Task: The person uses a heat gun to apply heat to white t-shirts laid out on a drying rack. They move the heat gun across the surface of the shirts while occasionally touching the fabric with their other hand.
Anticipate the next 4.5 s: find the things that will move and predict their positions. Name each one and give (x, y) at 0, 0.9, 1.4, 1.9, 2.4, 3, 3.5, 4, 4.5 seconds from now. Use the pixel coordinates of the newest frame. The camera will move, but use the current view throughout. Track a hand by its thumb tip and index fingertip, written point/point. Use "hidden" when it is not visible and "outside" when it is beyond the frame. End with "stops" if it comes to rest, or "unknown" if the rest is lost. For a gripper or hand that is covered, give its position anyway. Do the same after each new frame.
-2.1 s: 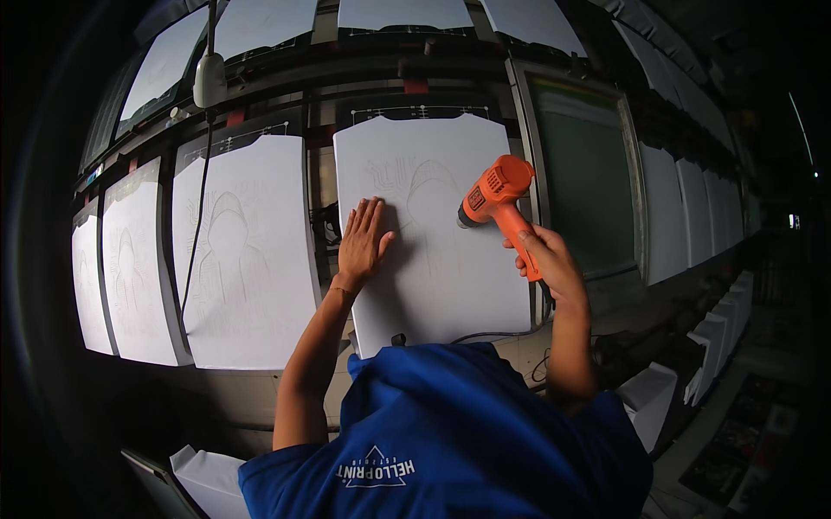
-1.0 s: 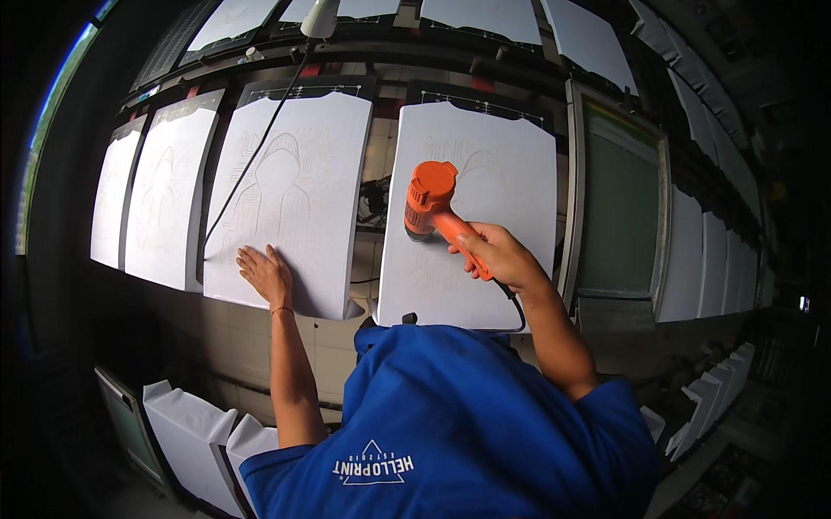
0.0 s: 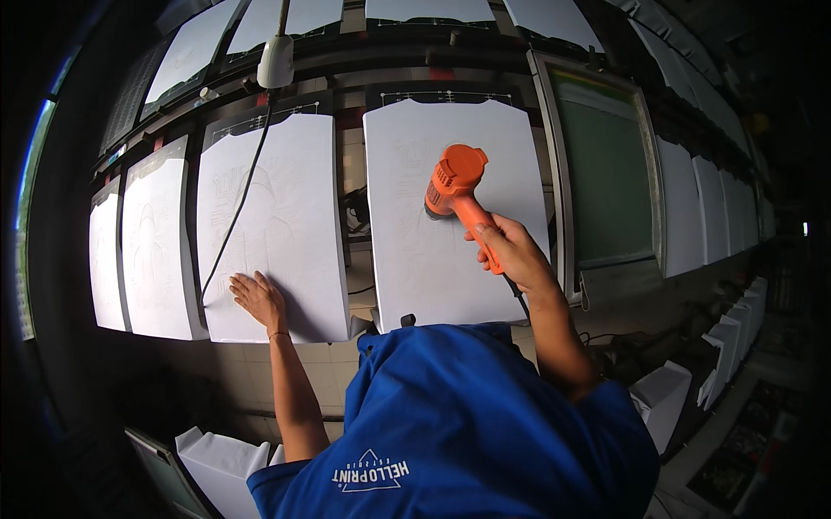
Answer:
orange heat gun: (458, 191) (490, 198) (541, 206) (468, 215) (547, 219) (451, 227) (542, 228) (466, 233) (417, 241)
black power cord with white hanging socket: (253, 166) (253, 166) (253, 166) (253, 166) (253, 166) (253, 166) (253, 166) (131, 260) (273, 242)
left hand: (258, 274)/(236, 275) (280, 277)/(257, 273) (241, 291)/(221, 295) (292, 272)/(267, 268) (248, 288)/(227, 290) (294, 259)/(266, 252) (240, 228)/(219, 211) (170, 325)/(170, 321) (259, 318)/(249, 309)
right hand: (479, 226)/(468, 224) (507, 233)/(495, 232) (554, 237)/(543, 236) (489, 251)/(476, 250) (560, 248)/(550, 247) (476, 267)/(463, 262) (557, 262)/(546, 255) (493, 269)/(479, 264) (449, 273)/(442, 274)

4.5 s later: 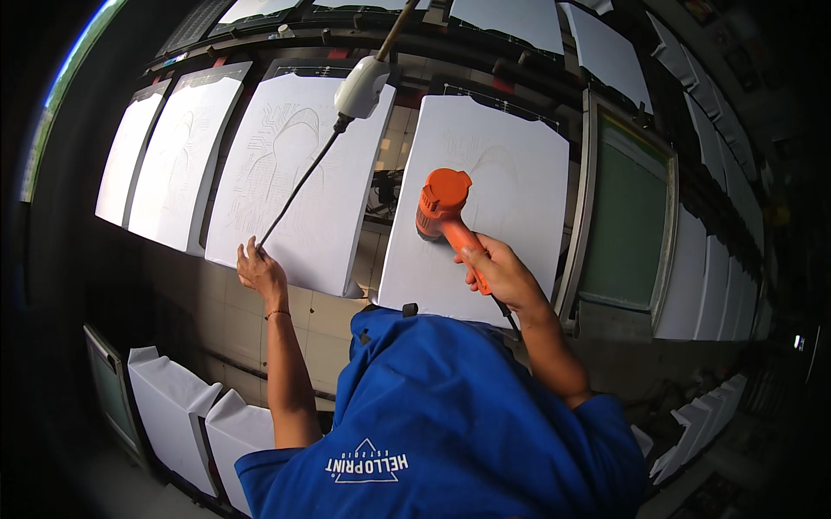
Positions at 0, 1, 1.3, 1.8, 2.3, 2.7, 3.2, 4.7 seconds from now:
orange heat gun: (444, 211) (452, 254) (476, 225) (493, 225) (507, 255) (518, 251) (528, 260) (564, 279)
black power cord with white hanging socket: (316, 163) (296, 167) (300, 164) (306, 159) (314, 162) hidden hidden (304, 156)
left hand: (260, 250)/(254, 238) (283, 242)/(268, 239) unknown
right hand: (466, 249)/(457, 252) (483, 288)/(470, 286) (494, 266)/(485, 261) (509, 266)/(499, 258) (527, 293)/(516, 289) (537, 290)/(525, 286) (547, 296)/(533, 291) (579, 313)/(566, 308)

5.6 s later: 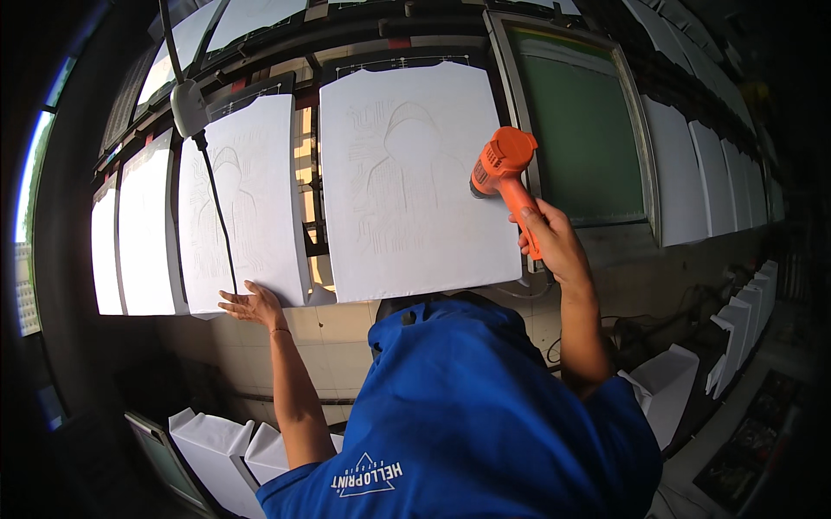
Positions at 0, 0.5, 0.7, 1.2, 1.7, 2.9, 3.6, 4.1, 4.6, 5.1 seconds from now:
orange heat gun: (505, 171) (485, 172) (476, 161) (465, 157) (416, 163) (398, 190) (701, 336) (722, 287) (728, 194) (707, 118)
black power cord with white hanging socket: (213, 188) (249, 148) (249, 148) (249, 148) (249, 148) (274, 159) (669, 256) (706, 205) (691, 181) (686, 199)
left hand: (246, 281)/(220, 293) (343, 270)/(313, 249) (367, 218)/(343, 192) (393, 242)/(380, 210) (385, 251)/(374, 220) (324, 284)/(333, 296) (599, 315)/(593, 314) (658, 271)/(654, 272) (652, 255)/(643, 259) (635, 271)/(633, 277)
right hand: (527, 208)/(514, 208) (506, 206)/(494, 207) (499, 195)/(488, 197) (484, 191)/(476, 192) (436, 200)/(431, 201) (416, 232)/(425, 224) (679, 366)/(679, 344) (708, 308)/(706, 294) (732, 226)/(723, 222) (713, 136)/(705, 140)

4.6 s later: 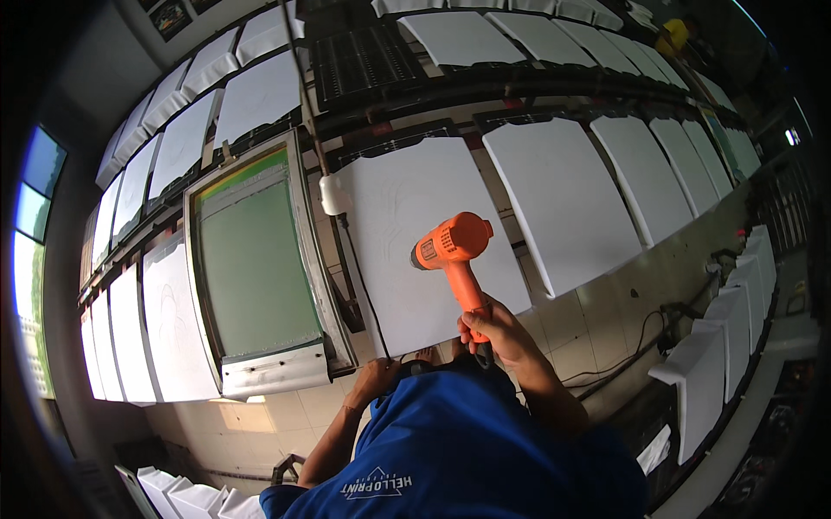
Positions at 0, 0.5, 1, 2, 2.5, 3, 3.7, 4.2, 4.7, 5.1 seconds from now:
orange heat gun: (456, 252) (385, 143) (385, 148) (364, 174) (360, 162) (352, 203) (392, 160) (397, 150) (422, 159) (418, 140)
black power cord with white hanging socket: (358, 270) (354, 308) (382, 328) (279, 345) (302, 351) (295, 354) (318, 364) (302, 360) (321, 355) (305, 351)
left hand: (396, 365)/(393, 368) (357, 389)/(365, 394) (369, 390)/(372, 392) (291, 398)/(303, 400) (294, 399)/(305, 402) (295, 400)/(306, 403) (321, 409)/(329, 414) (316, 401)/(319, 402) (311, 389)/(309, 388) (312, 388)/(304, 386)
right hand: (466, 313)/(459, 306) (402, 165)/(408, 176) (406, 174)/(414, 183) (391, 196)/(400, 202) (377, 186)/(386, 192) (386, 224)/(395, 230) (418, 183)/(425, 191) (421, 176)/(428, 184) (447, 181)/(453, 189) (441, 164)/(444, 174)

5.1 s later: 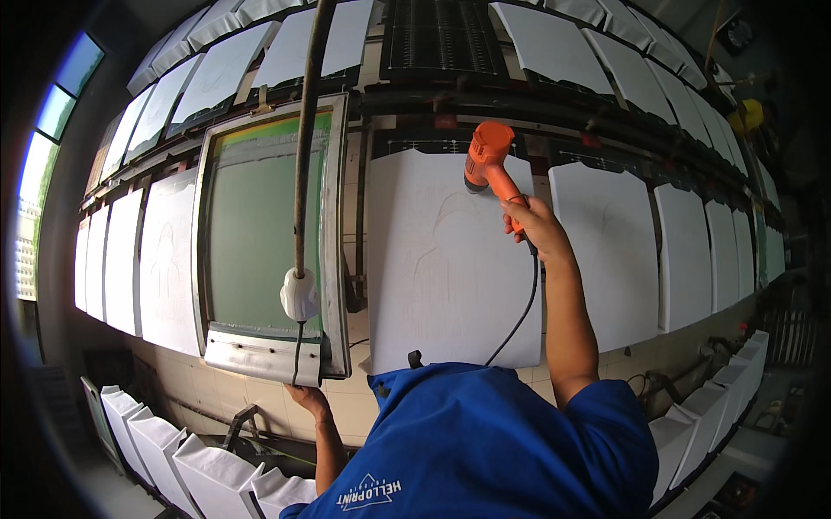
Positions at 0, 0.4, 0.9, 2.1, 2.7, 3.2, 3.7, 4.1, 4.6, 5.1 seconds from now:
orange heat gun: (490, 162) (514, 173) (519, 180) (531, 208) (532, 237) (489, 190) (434, 219) (399, 215) (399, 263) (508, 236)
black power cord with white hanging socket: (299, 343) (304, 350) (300, 352) (297, 348) (298, 350) (306, 351) (308, 352) (311, 348) (316, 342) (283, 333)
left hand: (296, 374)/(289, 369) (296, 375)/(287, 369) (297, 374)/(285, 368) (297, 373)/(287, 370) (296, 373)/(287, 368) (298, 374)/(286, 369) (298, 374)/(288, 369) (298, 372)/(288, 368) (297, 373)/(289, 369) (277, 372)/(276, 371)
right hand: (507, 202)/(506, 211) (529, 207)/(527, 217) (532, 218)/(531, 226) (541, 252)/(540, 259) (549, 283)/(546, 288) (508, 234)/(508, 240) (466, 256)/(470, 261) (428, 263)/(433, 266) (440, 299)/(446, 301) (518, 281)/(514, 285)

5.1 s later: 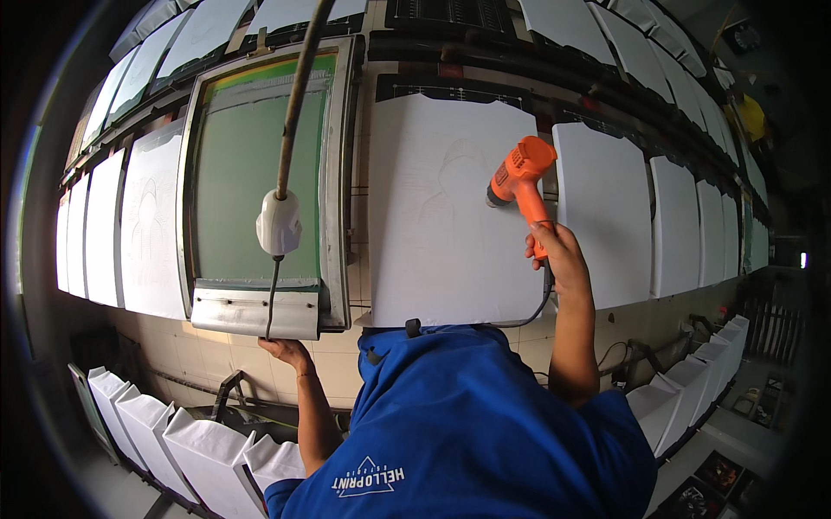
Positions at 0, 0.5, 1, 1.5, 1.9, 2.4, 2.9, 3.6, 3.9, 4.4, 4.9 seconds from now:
orange heat gun: (523, 179) (455, 180) (551, 197) (427, 194) (561, 212) (424, 206) (566, 221) (465, 220) (566, 234) (440, 228) (416, 247)
black power cord with white hanging socket: (274, 285) (280, 296) (283, 301) (278, 295) (278, 294) (278, 284) (269, 280) (265, 264) (266, 269) (269, 264) (275, 260)
left hand: (268, 329)/(266, 328) (273, 323)/(265, 319) (277, 319)/(270, 320) (277, 319)/(268, 320) (275, 320)/(269, 320) (275, 318)/(267, 318) stops
right hand: (534, 224)/(527, 229) (474, 232)/(468, 238) (547, 237)/(541, 242) (452, 248)/(449, 258) (553, 250)/(547, 254) (451, 258)/(448, 266) (564, 259)/(557, 264) (490, 272)/(485, 276) (569, 275)/(562, 277) (469, 279)/(467, 280) (447, 299)/(448, 301)

